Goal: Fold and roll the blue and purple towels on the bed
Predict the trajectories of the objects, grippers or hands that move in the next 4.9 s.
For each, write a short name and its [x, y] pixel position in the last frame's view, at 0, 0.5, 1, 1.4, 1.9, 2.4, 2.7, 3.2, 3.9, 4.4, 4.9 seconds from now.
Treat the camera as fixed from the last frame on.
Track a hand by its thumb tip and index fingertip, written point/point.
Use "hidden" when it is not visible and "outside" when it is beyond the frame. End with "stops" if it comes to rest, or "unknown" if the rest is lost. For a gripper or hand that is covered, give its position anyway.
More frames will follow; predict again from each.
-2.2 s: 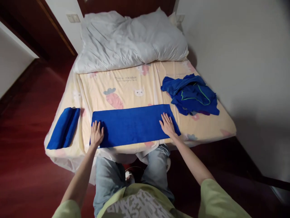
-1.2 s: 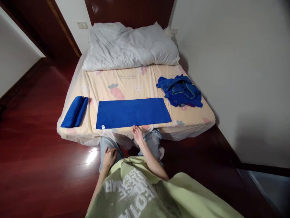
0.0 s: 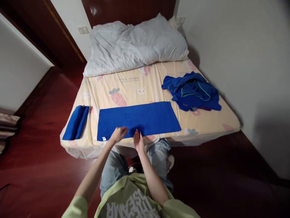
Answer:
plain blue towel: [137, 121] [139, 120] [139, 120] [139, 120] [139, 117] [137, 99] [116, 94] [102, 96] [125, 144] [119, 91] [131, 120]
left hand: [127, 129]/[129, 131] [137, 108]/[135, 108] [139, 108]/[136, 110] [136, 104]/[136, 107] [135, 98]/[133, 101] [99, 63]/[101, 75] [46, 40]/[57, 59] outside/[13, 55] [75, 124]/[75, 126] [73, 75]/[77, 81] [118, 135]/[117, 138]
right hand: [140, 133]/[138, 130] [140, 134]/[139, 132] [140, 134]/[139, 132] [140, 135]/[139, 133] [145, 130]/[143, 132] [177, 92]/[182, 105] [172, 39]/[182, 68] [151, 20]/[156, 40] [164, 110]/[172, 108] [154, 63]/[158, 70] [147, 129]/[151, 130]

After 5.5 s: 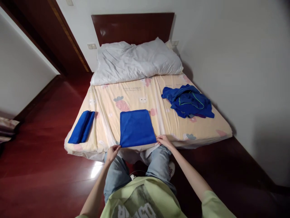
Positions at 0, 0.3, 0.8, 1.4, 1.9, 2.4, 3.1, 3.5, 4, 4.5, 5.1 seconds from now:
plain blue towel: [137, 128] [137, 128] [137, 129] [137, 128] [137, 128] [136, 122] [135, 122] [135, 122] [135, 122] [137, 129] [137, 127]
left hand: [120, 145]/[120, 146] [120, 121]/[122, 121] [125, 114]/[126, 114] [122, 112]/[123, 112] [123, 113]/[122, 113] [122, 107]/[122, 107] [129, 112]/[127, 107] [129, 137]/[129, 129] [121, 139]/[126, 133] [119, 149]/[126, 142] [122, 141]/[123, 139]
right hand: [156, 137]/[156, 138] [153, 117]/[150, 115] [146, 113]/[145, 113] [145, 110]/[144, 110] [145, 111]/[145, 109] [144, 105]/[146, 105] [139, 111]/[140, 106] [145, 131]/[143, 124] [152, 136]/[147, 131] [156, 145]/[150, 142] [155, 140]/[152, 137]

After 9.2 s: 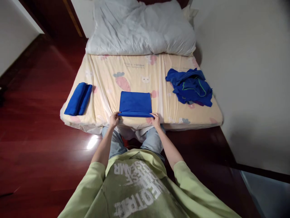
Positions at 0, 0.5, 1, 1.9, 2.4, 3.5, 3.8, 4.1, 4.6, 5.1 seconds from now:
plain blue towel: [135, 105] [136, 111] [136, 110] [136, 110] [136, 110] [137, 109] [137, 110] [136, 111] stops
left hand: [118, 117]/[121, 113] [117, 122]/[121, 119] [119, 116]/[119, 117] [120, 116]/[119, 116] [120, 116]/[119, 116] [120, 118]/[122, 113] [120, 118]/[121, 116] stops
right hand: [153, 118]/[149, 113] [154, 123]/[150, 119] [153, 118]/[153, 121] [153, 116]/[152, 120] [152, 117]/[152, 120] [153, 121]/[149, 115] [155, 122]/[151, 118] [154, 118]/[153, 120] stops

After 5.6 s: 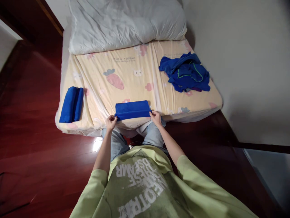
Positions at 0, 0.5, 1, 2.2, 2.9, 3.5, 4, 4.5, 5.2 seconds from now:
plain blue towel: [133, 110] [132, 110] [133, 110] [133, 111] [138, 110] [103, 109] [97, 112] [84, 106] [84, 106]
left hand: [116, 117]/[115, 117] [116, 117]/[115, 115] [119, 120]/[119, 114] [115, 111]/[114, 112] [118, 114]/[119, 112] [86, 127]/[88, 122] [84, 125]/[84, 119] [136, 115]/[138, 112] [142, 111]/[142, 109]
right hand: [150, 112]/[150, 114] [150, 112]/[150, 111] [151, 116]/[146, 111] [147, 107]/[147, 107] [148, 110]/[145, 109] [98, 91]/[95, 93] [85, 94]/[84, 96] [151, 114]/[151, 110] [196, 79]/[198, 77]

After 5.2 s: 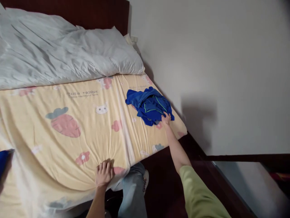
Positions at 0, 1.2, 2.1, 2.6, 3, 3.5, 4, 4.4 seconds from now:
blue towel with green trim: [155, 108] [137, 157] outside outside outside outside [74, 202] outside
left hand: [111, 167]/[111, 162] [111, 212]/[111, 201] outside unknown
right hand: [163, 115]/[164, 112] [124, 202]/[119, 200] outside outside [113, 214]/[112, 209] [168, 171]/[164, 159] [185, 160]/[179, 154] [209, 168]/[203, 160]

